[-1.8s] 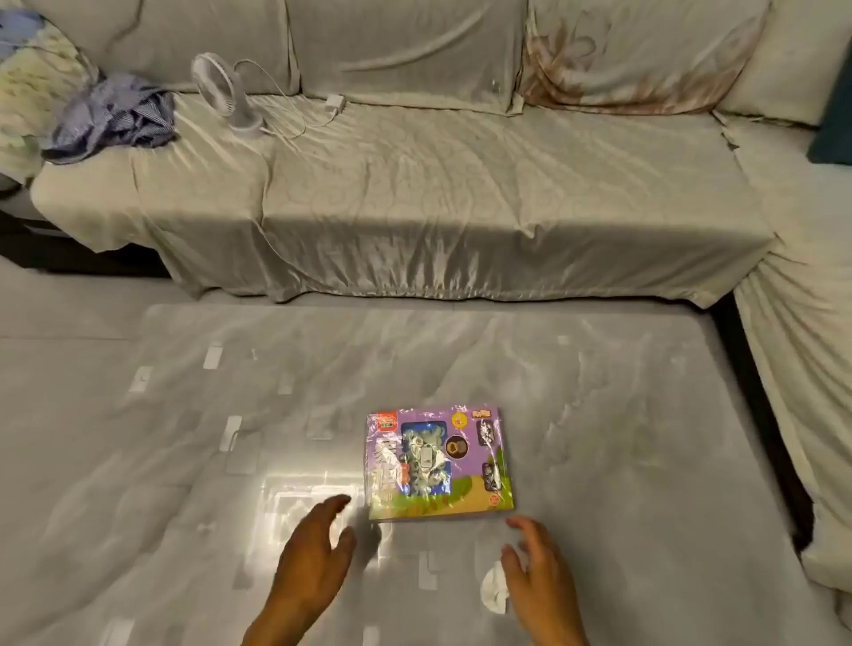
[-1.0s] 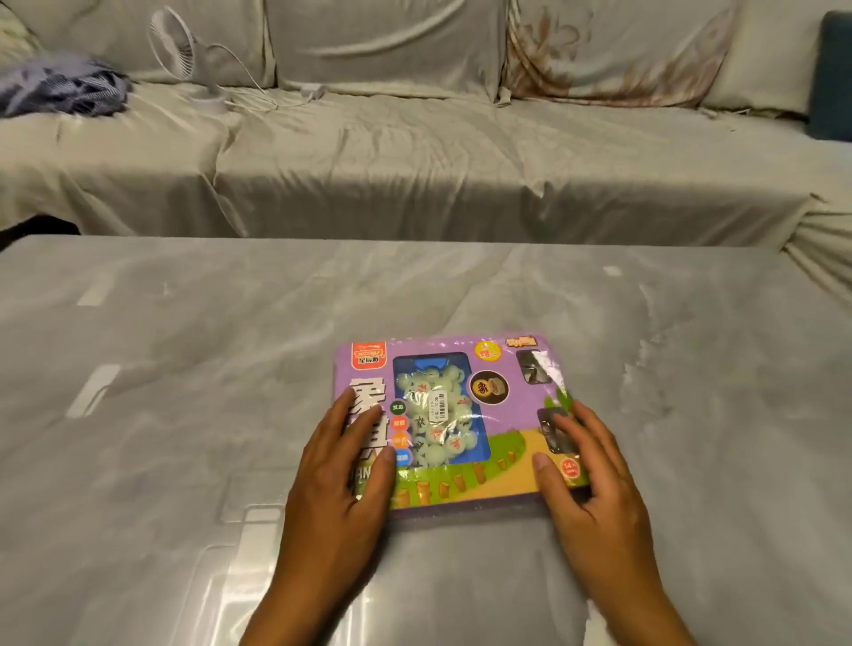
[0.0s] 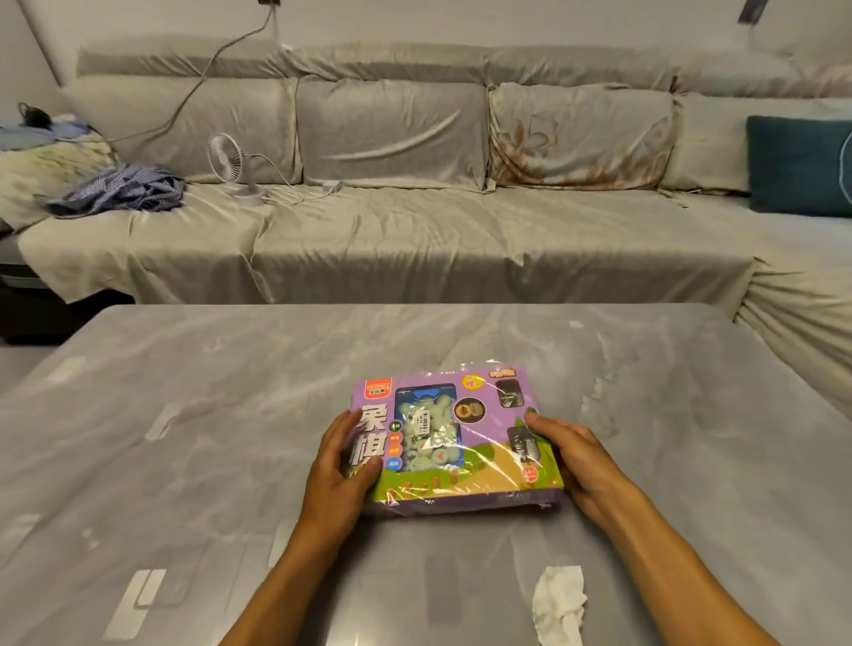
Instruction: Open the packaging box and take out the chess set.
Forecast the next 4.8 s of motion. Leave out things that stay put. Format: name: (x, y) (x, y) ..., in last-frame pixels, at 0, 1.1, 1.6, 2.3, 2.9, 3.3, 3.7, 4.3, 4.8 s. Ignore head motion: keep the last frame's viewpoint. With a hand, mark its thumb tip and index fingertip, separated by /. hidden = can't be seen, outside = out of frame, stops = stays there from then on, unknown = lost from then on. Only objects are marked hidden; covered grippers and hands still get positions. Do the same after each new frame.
purple chess packaging box: (453, 437) (514, 406) (521, 404) (511, 419) (421, 480) (422, 479) (427, 472) (429, 477) (362, 476)
clear plastic wrapper: (453, 434) (471, 410) (397, 397) (337, 352) (333, 358) stops
blue chess case with clear lid: (429, 428) (495, 389) (503, 385) (486, 403) (399, 467) (402, 472) (401, 466) (402, 471) (387, 468)
left hand: (377, 456)/(360, 412) (313, 399)/(312, 402) (326, 408)/(326, 400) (261, 354)/(236, 338) (327, 478)/(310, 459) (334, 471)/(321, 446) (333, 466)/(318, 445) (327, 460)/(318, 439) (263, 456)/(259, 442)
right hand: (524, 420)/(514, 429) (579, 394)/(558, 397) (588, 390)/(566, 393) (571, 401)/(546, 408) (496, 445)/(488, 459) (501, 461)/(506, 465) (537, 435)/(531, 438) (514, 448)/(510, 445) (523, 455)/(527, 443)

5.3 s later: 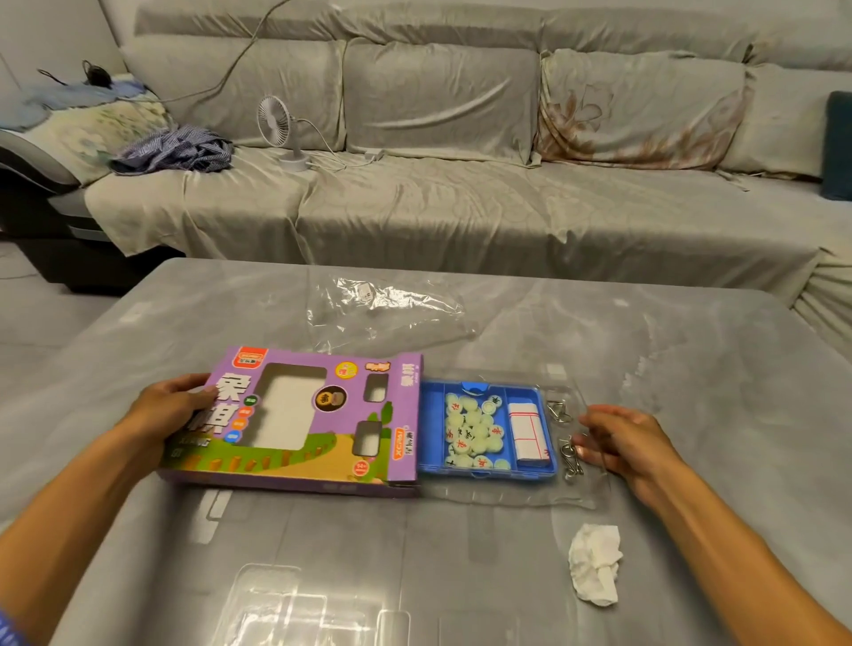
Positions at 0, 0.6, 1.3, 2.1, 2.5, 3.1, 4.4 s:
purple chess packaging box: (300, 418) (267, 402) stops
clear plastic insert tray: (513, 437) (484, 434) (505, 434) (494, 426) (491, 427) (489, 438) (603, 375)
blue chess case with clear lid: (485, 429) (475, 430) (485, 425) (481, 416) (481, 417) (482, 414) (443, 461)
crumpled white tissue: (595, 562) (595, 562) (660, 436) (704, 411) stops
folded red-lined white chessboard sheet: (527, 432) (526, 428) (526, 428) (525, 413) (526, 415) (531, 410) (452, 406)
left hand: (213, 393)/(210, 380) (373, 448)/(384, 426) (451, 496)/(450, 454) (505, 422)/(478, 369) (517, 407)/(489, 363) (511, 374)/(490, 358) (414, 412)/(406, 420)
right hand: (578, 419)/(581, 413) (566, 457)/(593, 445) (658, 443)/(656, 430) (535, 432)/(543, 414) (536, 429)/(549, 406) (545, 431)/(557, 402) (529, 441)/(526, 432)

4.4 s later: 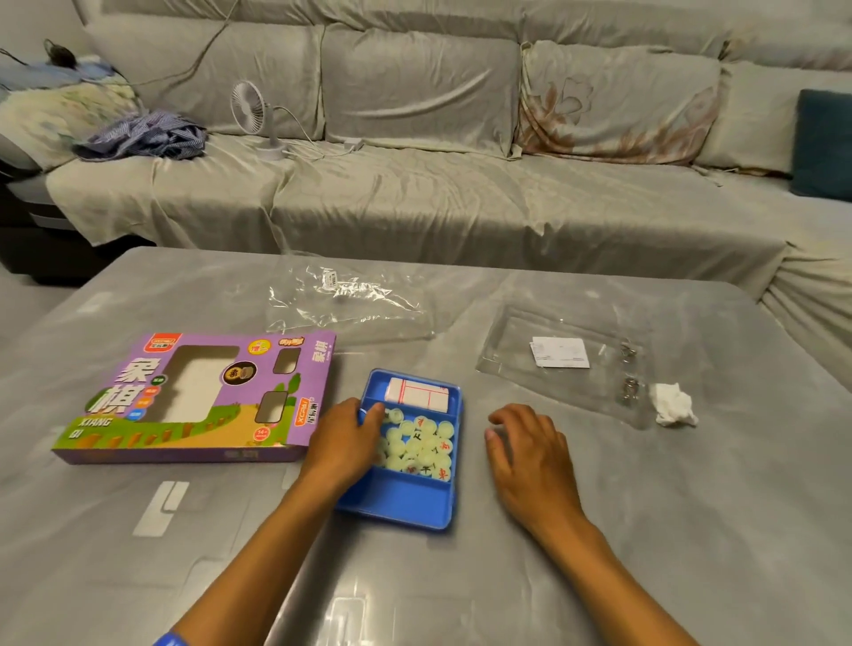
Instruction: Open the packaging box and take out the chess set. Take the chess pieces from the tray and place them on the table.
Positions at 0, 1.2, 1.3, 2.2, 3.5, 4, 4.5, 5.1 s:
clear plastic insert tray: (566, 362) (493, 359) (490, 360) (497, 362) (527, 293) (533, 319) (526, 317) (526, 317)
blue chess case with clear lid: (403, 449) (375, 431) (375, 431) (375, 431) (375, 431) (393, 429) (390, 444) (415, 447)
white paper leaflet: (559, 352) (517, 363) (513, 360) (644, 464) hidden (662, 464) stops
metal wire puzzle: (627, 353) (565, 387) (565, 386) (565, 382) hidden (620, 405) stops
metal wire puzzle: (630, 390) hidden hidden (546, 424) (592, 410) stops
left hand: (379, 401)/(372, 409) (486, 384)/(464, 382) (479, 388)/(463, 385) (488, 380)/(469, 372) (520, 341)/(508, 338) (410, 393)/(411, 384) (405, 425)/(389, 394) (433, 424)/(404, 391)
right hand: (493, 428)/(491, 420) (488, 414)/(492, 409) (500, 384)/(493, 384) (649, 414)/(661, 408) (586, 370)/(594, 357) (607, 312)/(614, 316) (470, 435)/(468, 405) (576, 408)/(576, 389)

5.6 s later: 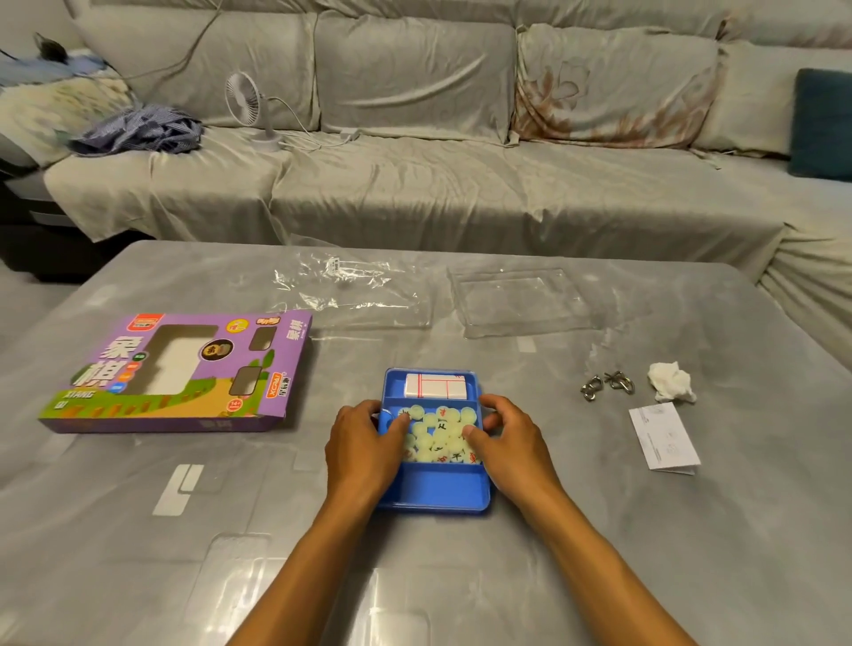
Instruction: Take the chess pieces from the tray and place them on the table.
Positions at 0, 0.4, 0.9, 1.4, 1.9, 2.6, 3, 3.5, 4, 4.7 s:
purple chess packaging box: (186, 370) (186, 370) (186, 370) (186, 370) (186, 370) (174, 363) (181, 310) (160, 319) stops
clear plastic insert tray: (524, 301) (524, 301) (524, 301) (524, 301) (524, 301) (524, 301) (524, 301) (524, 301) (509, 308) (167, 295)
blue chess case with clear lid: (434, 440) (416, 438) (432, 442) (429, 445) (461, 452) (456, 437) (452, 436) (471, 426) (486, 424) (449, 426)
folded red-lined white chessboard sheet: (435, 386) (415, 384) (416, 386) (403, 396) (414, 402) (427, 409) stops
left hand: (408, 411)/(387, 406) (387, 415)/(366, 410) (390, 426)/(375, 412) (390, 414)/(359, 407) (446, 349)/(444, 331) (254, 395)/(239, 348) (177, 369)/(192, 326) (399, 353)/(402, 314) (471, 319)/(471, 316) (168, 344)/(158, 333)
right hand: (466, 420)/(479, 396) (454, 412)/(469, 417) (469, 416)/(472, 405) (474, 408)/(476, 409) (460, 418)/(474, 391) (467, 410)/(479, 382) (467, 409)/(479, 381) (477, 402)/(482, 374) (489, 399)/(491, 371) (460, 401)/(463, 375)

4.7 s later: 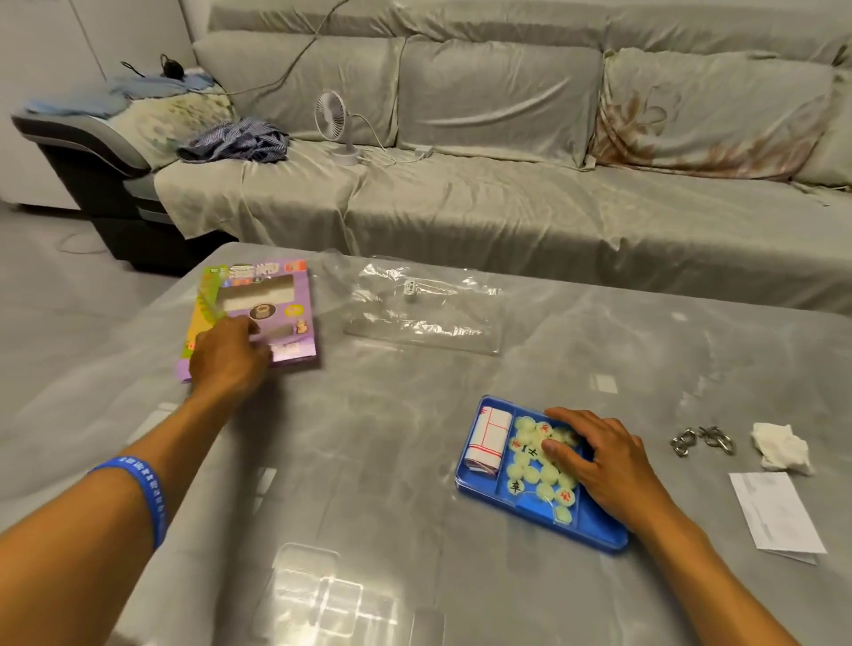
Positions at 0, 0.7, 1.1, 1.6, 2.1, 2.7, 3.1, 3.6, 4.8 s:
blue chess case with clear lid: (539, 470) (550, 464) (550, 465) (549, 466) (549, 471) (552, 484) (547, 482) (540, 487) (488, 499)
folded red-lined white chessboard sheet: (487, 440) (513, 442) (541, 479) (541, 479) (541, 479) (541, 479) (541, 479) (541, 479) (614, 451)
left hand: (261, 346)/(253, 334) (526, 512)/(519, 428) (530, 512)/(515, 431) (529, 513)/(512, 430) (514, 525)/(504, 402) (516, 504)/(508, 419) (499, 386)/(489, 406) (471, 398)/(464, 416) (417, 417)/(421, 434)
right hand: (545, 441)/(546, 412) (532, 528)/(541, 494) (532, 542)/(543, 505) (535, 527)/(533, 491) (547, 537)/(545, 509) (555, 536)/(573, 504) (568, 542)/(574, 534) (545, 561)/(551, 541) (648, 461)/(652, 465)

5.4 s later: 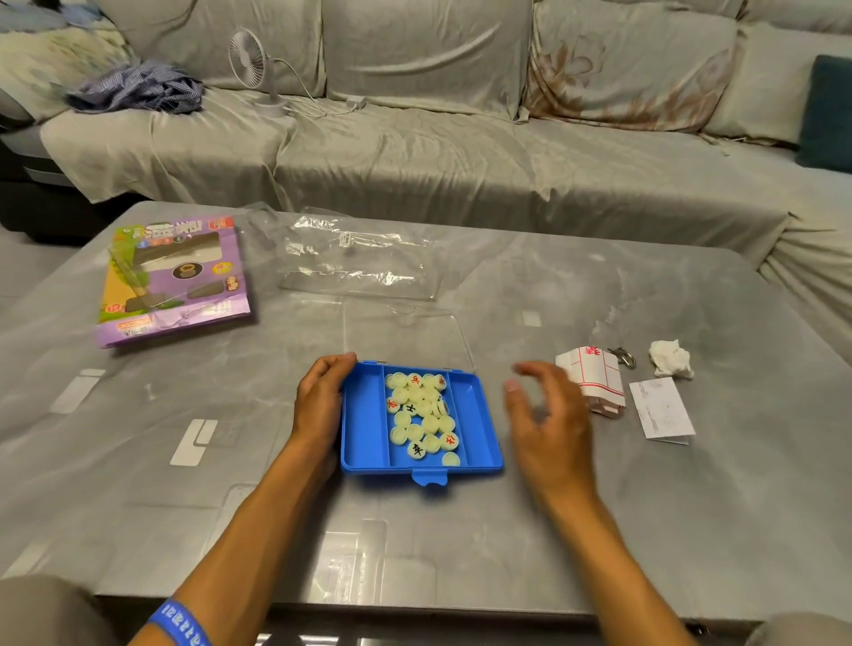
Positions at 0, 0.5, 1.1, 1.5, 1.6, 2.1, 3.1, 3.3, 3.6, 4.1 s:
blue chess case with clear lid: (419, 420) (404, 422) (377, 422) stops
round pale green chess piece: hidden hidden hidden hidden hidden (505, 391) (530, 397) stops
left hand: (355, 356)/(359, 369) (341, 358)/(347, 371) (317, 362)/(320, 372) stops
right hand: (514, 381)/(517, 368) (398, 413)/(422, 399) (396, 410)/(394, 404) (402, 416)/(402, 408) (396, 419)/(406, 407) (508, 386)/(507, 404) (372, 421)/(389, 400) (364, 426)/(381, 406) (373, 418)/(369, 389) (478, 377)/(474, 367)

